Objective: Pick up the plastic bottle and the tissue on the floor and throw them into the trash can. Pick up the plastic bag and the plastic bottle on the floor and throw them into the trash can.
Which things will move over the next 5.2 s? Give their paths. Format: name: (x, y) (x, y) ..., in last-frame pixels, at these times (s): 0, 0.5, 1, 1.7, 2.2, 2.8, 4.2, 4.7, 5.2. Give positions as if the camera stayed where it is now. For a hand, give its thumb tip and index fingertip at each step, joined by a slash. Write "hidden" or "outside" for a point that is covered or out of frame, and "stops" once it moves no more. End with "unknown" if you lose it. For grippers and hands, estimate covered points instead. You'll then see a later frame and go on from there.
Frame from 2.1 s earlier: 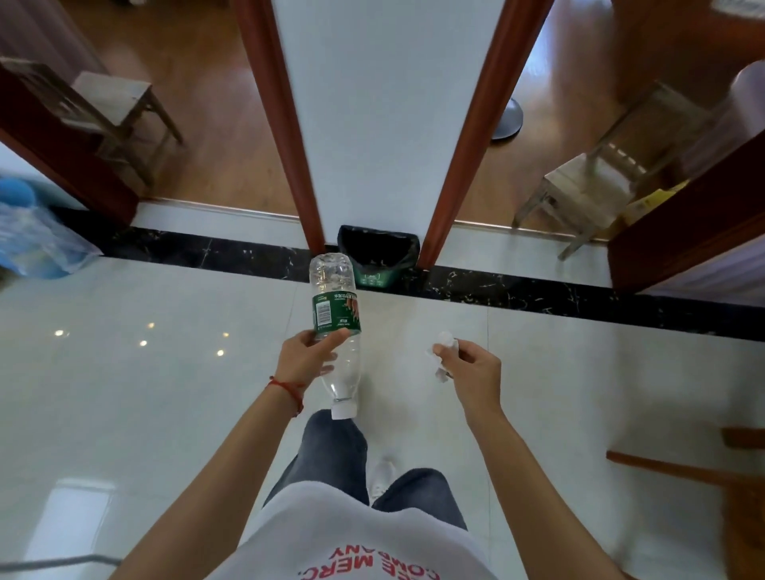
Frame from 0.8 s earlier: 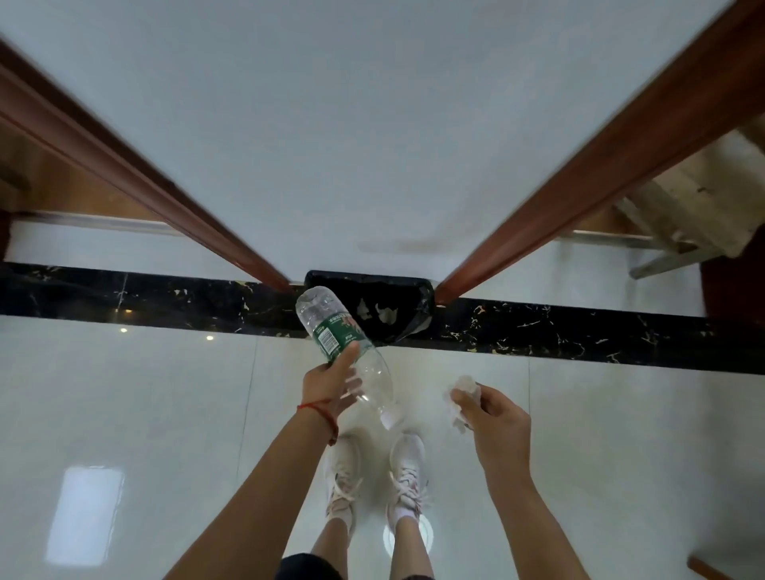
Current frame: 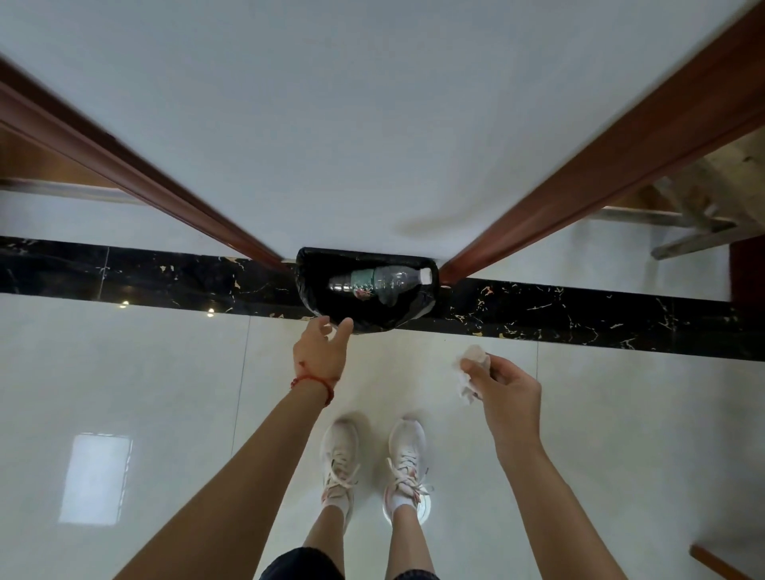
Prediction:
crumpled white tissue: (472, 371) (385, 316) (329, 287) hidden hidden hidden hidden hidden hidden
left hand: (348, 319)/(331, 320) (314, 361)/(298, 345) (305, 349)/(290, 332) (311, 382)/(285, 327) (392, 490)/(350, 367) outside/(636, 444) unknown
right hand: (463, 361)/(465, 355) (383, 310)/(386, 316) (380, 291)/(396, 281) (430, 380)/(452, 341) (671, 542)/(671, 446) outside unknown

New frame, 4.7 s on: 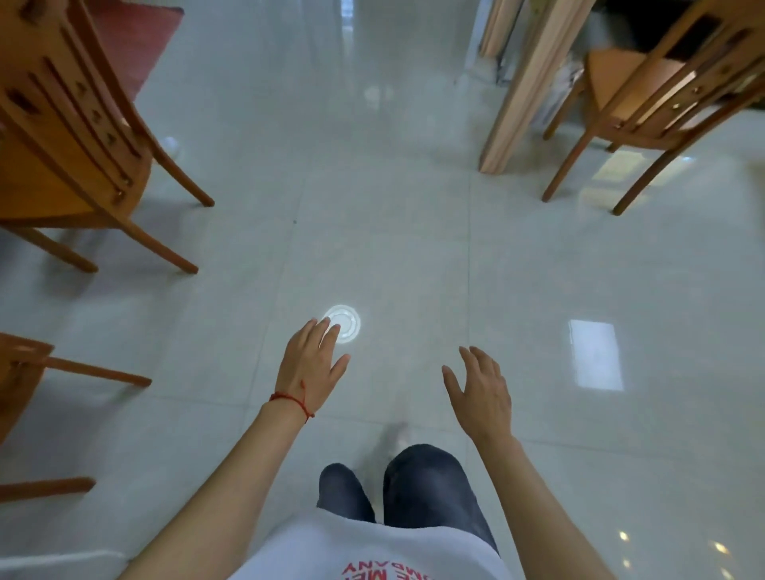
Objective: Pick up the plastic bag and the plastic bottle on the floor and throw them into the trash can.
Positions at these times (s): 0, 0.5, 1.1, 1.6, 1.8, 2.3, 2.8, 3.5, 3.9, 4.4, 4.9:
left hand: (344, 356)/(330, 343) (395, 204)/(380, 199) (397, 55)/(382, 59) outside/(406, 3) outside outside outside outside outside outside outside
right hand: (446, 370)/(462, 352) (474, 210)/(484, 209) (458, 66)/(467, 73) outside outside outside outside outside outside outside outside

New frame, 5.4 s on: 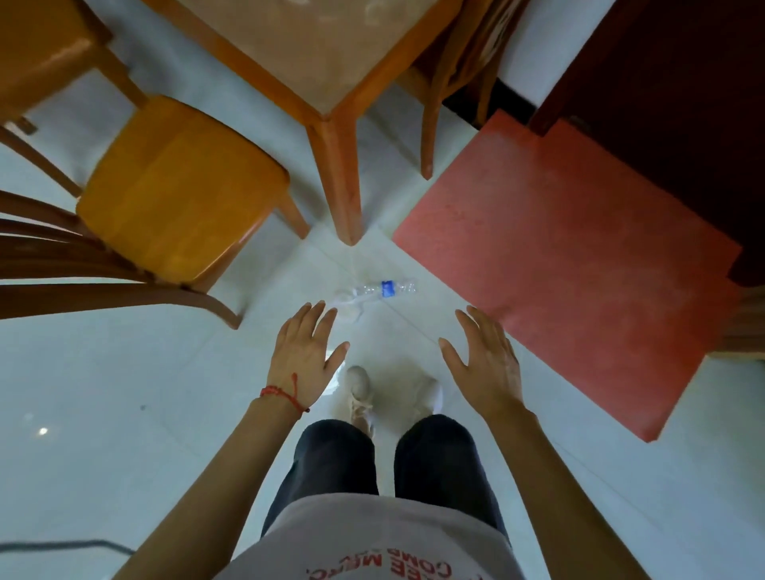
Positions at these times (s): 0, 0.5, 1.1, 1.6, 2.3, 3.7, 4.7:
knotted translucent plastic bag: (347, 306) (347, 306) (347, 306) (347, 306) (334, 311) (292, 319) (177, 439)
clear plastic bottle with blue label: (385, 289) (385, 289) (385, 289) (385, 289) (372, 287) (376, 298) (307, 328)
left hand: (349, 331)/(328, 329) (359, 303)/(334, 297) (337, 309)/(326, 306) (343, 309)/(330, 313) (336, 314)/(333, 318) (298, 325)/(295, 331) (183, 449)/(185, 471)
right hand: (443, 342)/(459, 315) (424, 287)/(431, 268) (394, 283)/(397, 270) (381, 286)/(382, 274) (368, 295)/(366, 279) (353, 279)/(358, 273) (243, 312)/(257, 291)

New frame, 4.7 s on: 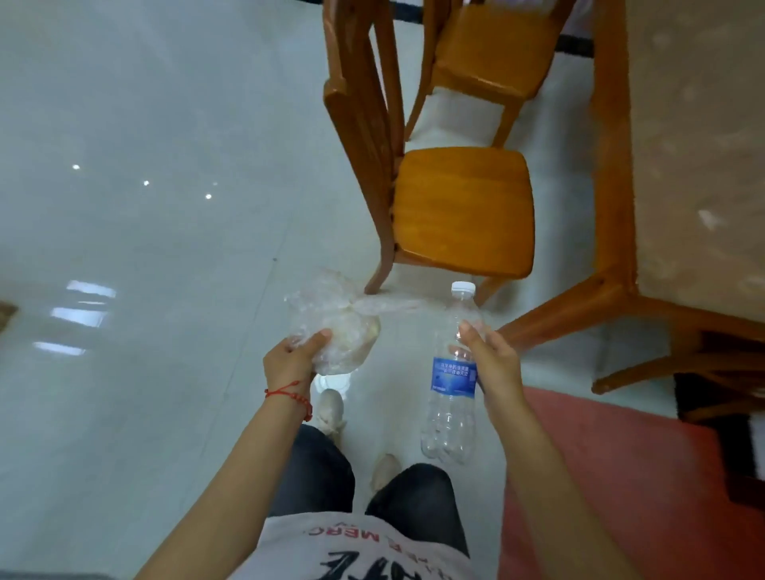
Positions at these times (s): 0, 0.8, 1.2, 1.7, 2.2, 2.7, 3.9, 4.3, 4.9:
knotted translucent plastic bag: (335, 323) outside outside outside outside outside outside outside outside
clear plastic bottle with blue label: (454, 373) (144, 405) (21, 382) outside outside outside outside outside outside
left hand: (330, 331)/(317, 342) outside outside outside outside outside outside outside outside
right hand: (458, 323)/(467, 319) (84, 371)/(124, 351) outside outside outside outside/(37, 118) outside outside outside

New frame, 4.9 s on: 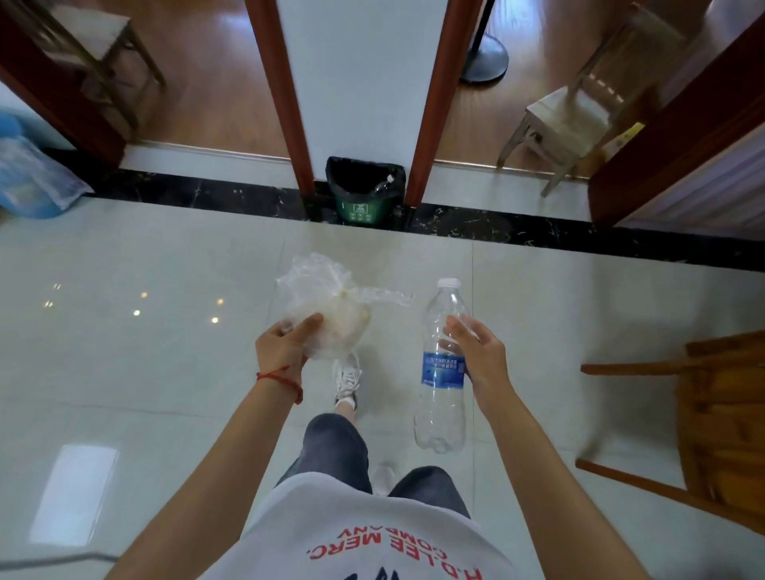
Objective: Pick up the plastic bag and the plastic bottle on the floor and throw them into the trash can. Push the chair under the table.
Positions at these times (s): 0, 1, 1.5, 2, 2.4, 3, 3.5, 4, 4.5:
knotted translucent plastic bag: (325, 306) (327, 132) (325, 141) (347, 141) (351, 135) (351, 135) hidden hidden hidden
clear plastic bottle with blue label: (443, 366) (421, 214) (402, 210) (421, 223) (411, 225) (383, 199) (370, 179) stops
left hand: (322, 317)/(305, 325) (329, 115)/(323, 118) (325, 126)/(320, 127) (349, 128)/(347, 133) (342, 129)/(338, 137) (327, 145)/(320, 144) (323, 145)/(317, 143) (337, 128)/(328, 123) (363, 67)/(352, 66)
right hand: (445, 318)/(453, 316) (418, 111)/(424, 127) (393, 119)/(401, 130) (415, 131)/(420, 154) (409, 139)/(413, 155) (393, 133)/(392, 153) (385, 145)/(385, 155) (375, 126)/(387, 121) (398, 81)/(412, 71)

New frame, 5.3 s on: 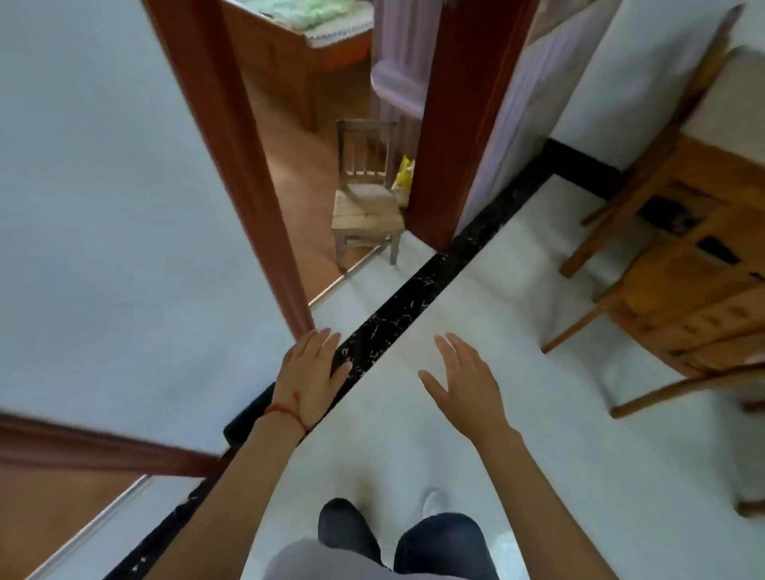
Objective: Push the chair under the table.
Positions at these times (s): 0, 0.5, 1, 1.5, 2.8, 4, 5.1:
wooden dining chair: (699, 311) (699, 311) (699, 311) (699, 311) (713, 307) (748, 286) (750, 256)
left hand: (352, 358)/(336, 335) (582, 424)/(573, 382) (729, 455)/(719, 412) outside outside outside outside
right hand: (420, 367)/(437, 333) (679, 497)/(707, 465) outside outside outside outside outside

